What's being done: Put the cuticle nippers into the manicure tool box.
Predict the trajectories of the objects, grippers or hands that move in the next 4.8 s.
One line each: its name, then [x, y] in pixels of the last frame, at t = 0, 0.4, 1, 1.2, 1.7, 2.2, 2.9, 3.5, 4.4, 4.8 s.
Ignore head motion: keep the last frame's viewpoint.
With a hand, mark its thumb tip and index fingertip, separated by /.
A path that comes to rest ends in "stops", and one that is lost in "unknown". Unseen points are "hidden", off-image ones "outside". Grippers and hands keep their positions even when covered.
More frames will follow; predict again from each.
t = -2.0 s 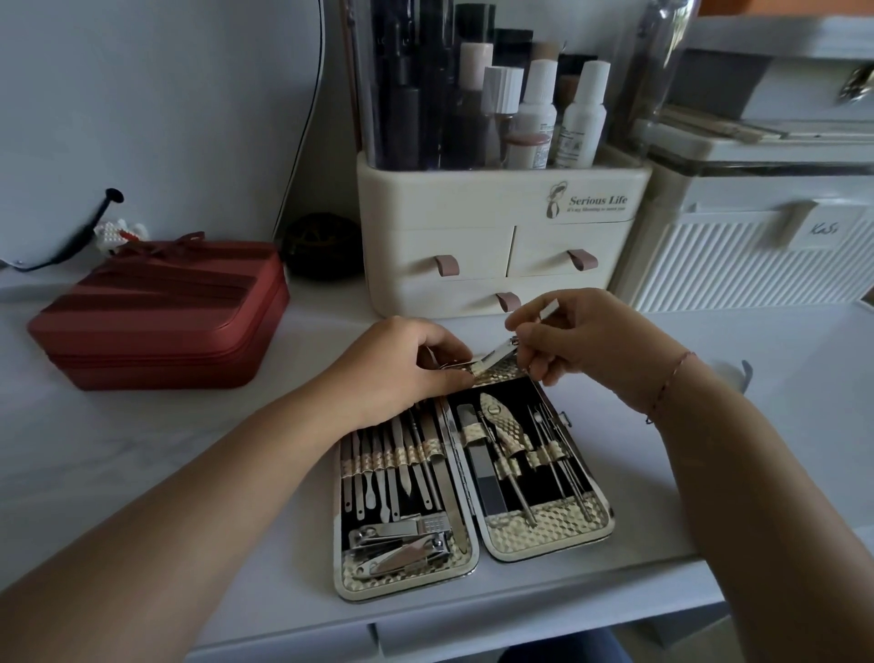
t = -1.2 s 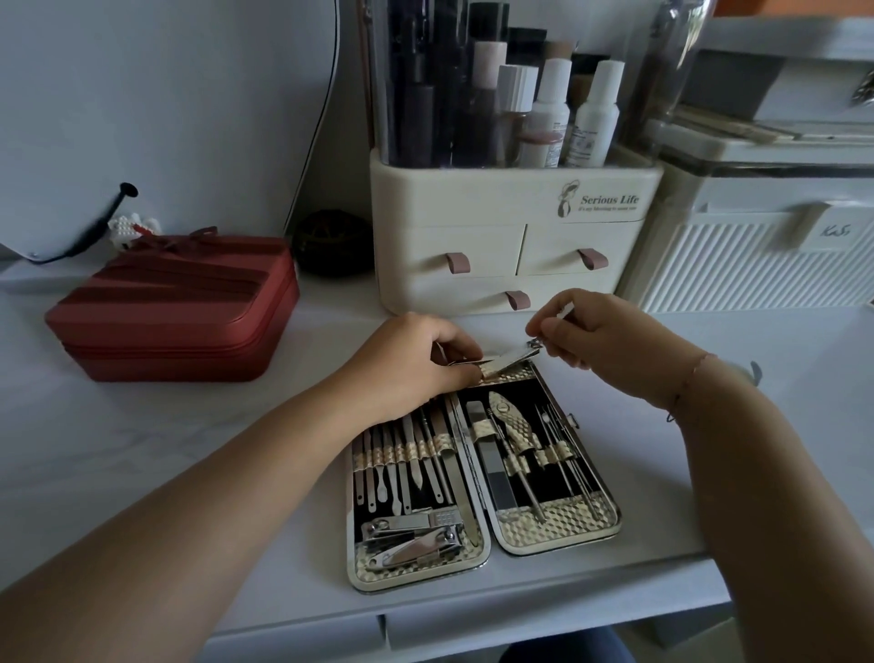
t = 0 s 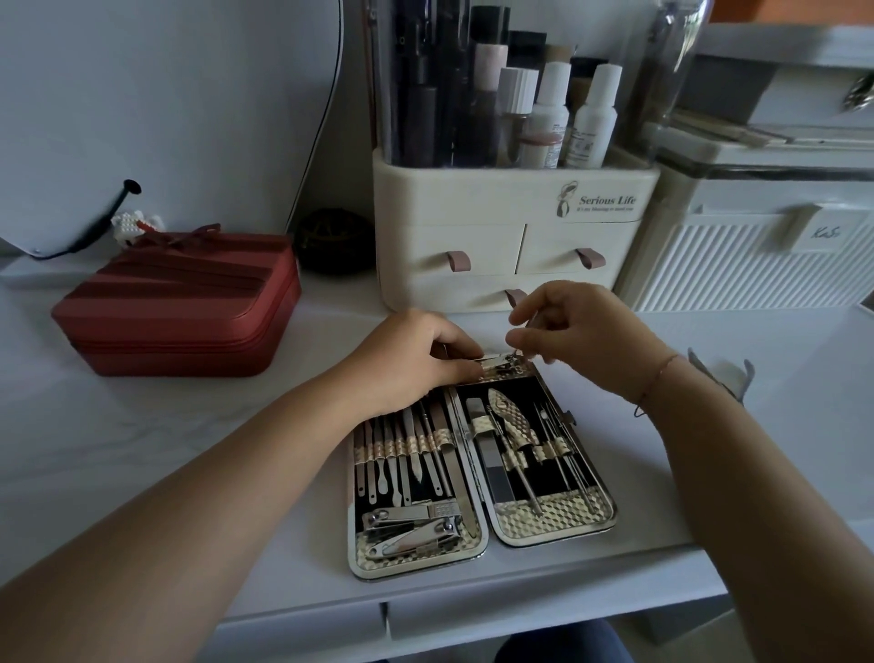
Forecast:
small silver nail clipper: [498, 362] [480, 356] [495, 364] stops
steel cuticle nippers: [731, 387] [731, 387] [731, 387] [731, 387] [759, 412] [596, 360] [558, 372] [539, 377] [519, 430] [520, 434]
left hand: [487, 370]/[487, 356] [480, 366]/[479, 339] [474, 371]/[476, 352] [481, 369]/[481, 355] [484, 368]/[480, 357] [500, 345]/[491, 343] [516, 408]/[505, 393] [539, 386]/[530, 376] [521, 388]/[508, 380] [524, 389]/[518, 377]
right hand: [506, 333]/[512, 323] [479, 356]/[468, 342] [579, 315]/[576, 304] [734, 340]/[746, 342] [744, 366]/[771, 384] [578, 317]/[564, 323] [580, 299]/[571, 323] [541, 325]/[517, 334] [523, 359]/[518, 360] [516, 375]/[510, 371]

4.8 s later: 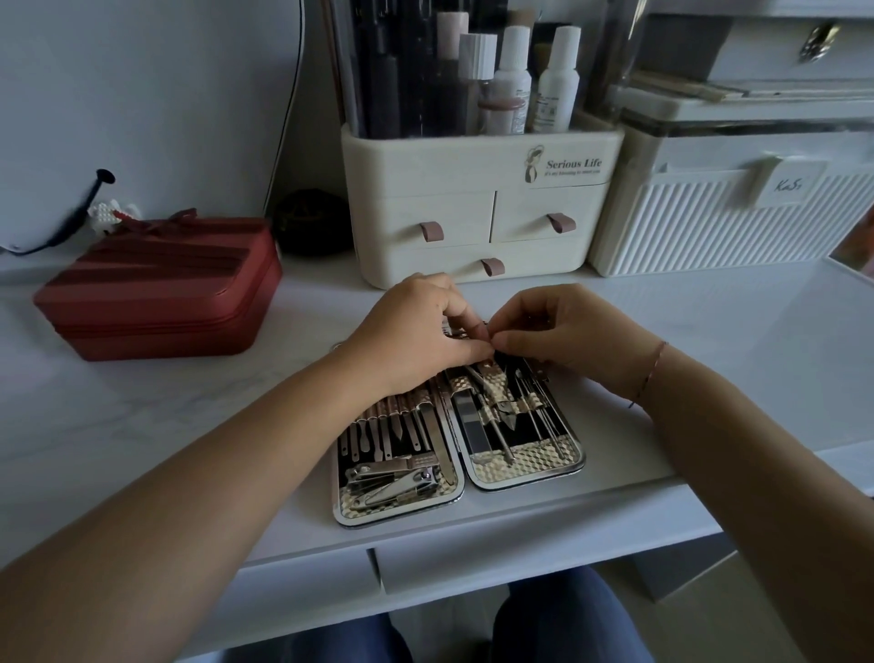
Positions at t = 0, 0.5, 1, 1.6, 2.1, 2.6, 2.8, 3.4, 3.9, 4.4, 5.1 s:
left hand: [499, 350]/[493, 339] [461, 316]/[459, 317] [430, 287]/[439, 311] [434, 292]/[441, 315] [435, 295]/[441, 317] [435, 295]/[441, 316] [435, 293]/[441, 316] [437, 291]/[441, 315] [426, 284]/[431, 310] [399, 276]/[404, 306] [381, 341]/[384, 331]
right hand: [491, 338]/[486, 334] [471, 360]/[481, 354] [474, 364]/[523, 341] [566, 443]/[544, 389] [543, 455]/[554, 407] [533, 435]/[557, 407] [543, 444]/[559, 411] [505, 427]/[517, 384] [392, 490]/[409, 474] [371, 366]/[378, 354] [340, 379]/[340, 357]

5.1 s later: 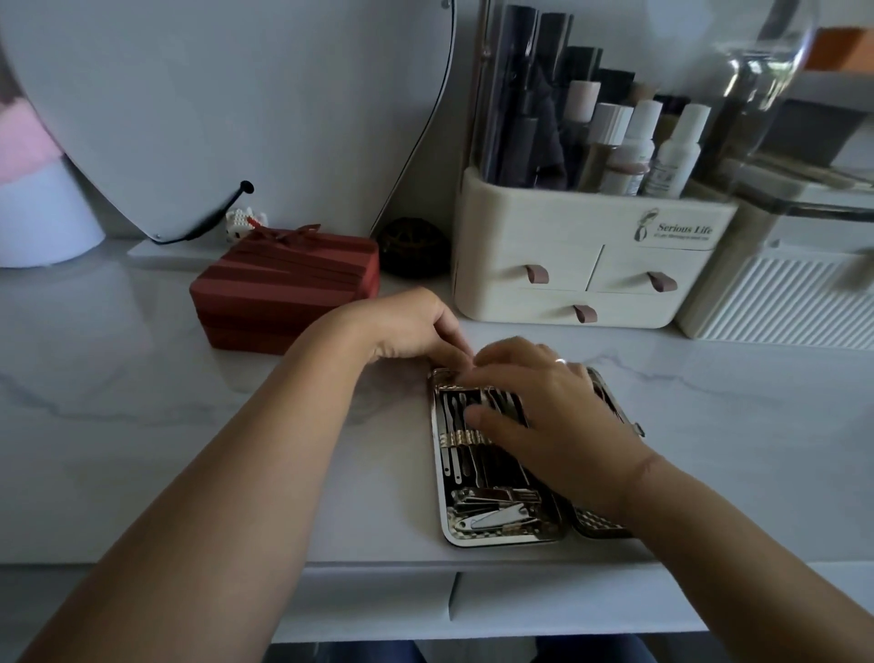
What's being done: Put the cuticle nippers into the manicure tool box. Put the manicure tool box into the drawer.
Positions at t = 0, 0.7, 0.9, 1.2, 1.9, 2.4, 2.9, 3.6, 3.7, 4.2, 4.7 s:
gold manicure tool box: [546, 451] [546, 451] [546, 451] [546, 451] [546, 451] [546, 451] [609, 451] [598, 443] stops
white vanity drawer: [662, 601] [662, 601] [662, 601] [662, 601] [662, 601] [662, 601] [662, 601] [662, 601] [662, 601] [662, 601] outside
left hand: [477, 371]/[480, 361] [476, 373]/[481, 363] [475, 372]/[479, 364] [475, 373]/[480, 364] [482, 370]/[482, 361] [423, 407]/[426, 404] [567, 377]/[591, 391] [646, 546]/[625, 417] [645, 545]/[623, 418] [617, 574]/[568, 451] [551, 590]/[525, 503]
right hand: [455, 403]/[447, 381] [565, 373]/[556, 356] [557, 374]/[550, 364] [558, 373]/[551, 363] [578, 389]/[571, 366] [669, 442]/[645, 415] [665, 432]/[632, 451] [625, 432]/[623, 455] [622, 432]/[625, 453] [842, 570]/[812, 568] [744, 625]/[710, 604]

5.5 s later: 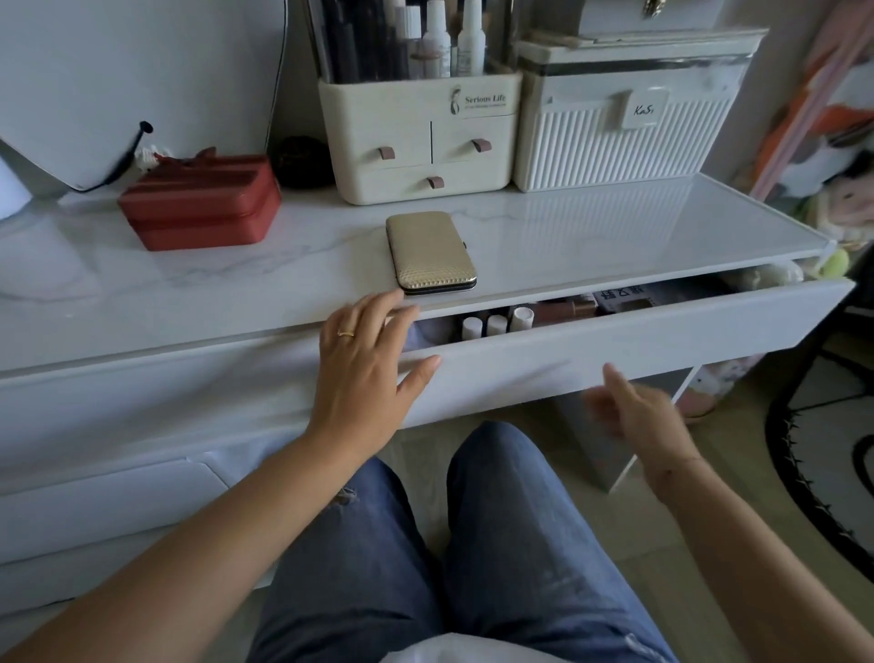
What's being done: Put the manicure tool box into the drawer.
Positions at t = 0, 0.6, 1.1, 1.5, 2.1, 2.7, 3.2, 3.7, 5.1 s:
gold manicure tool box: [430, 252] [430, 252] [430, 252] [430, 252] [449, 256] [607, 330] [592, 326] [591, 329] hidden
white vanity drawer: [635, 346] [675, 420] [734, 500] [709, 457] [709, 457] [709, 457] [709, 457] [692, 490] [616, 326]
left hand: [433, 350]/[408, 313] [493, 366]/[446, 403] [554, 451]/[477, 486] [426, 246]/[434, 273] [463, 255]/[445, 231] [548, 327]/[558, 324] [547, 326]/[540, 313] [590, 521]/[545, 357] [410, 339]/[426, 295]
right hand: [611, 359]/[582, 394] [610, 353]/[615, 381] [664, 383]/[672, 430] [551, 268]/[539, 272] [495, 220]/[486, 241] [663, 312]/[657, 327] [642, 316]/[633, 310] [599, 497]/[596, 366] [495, 314]/[523, 283]

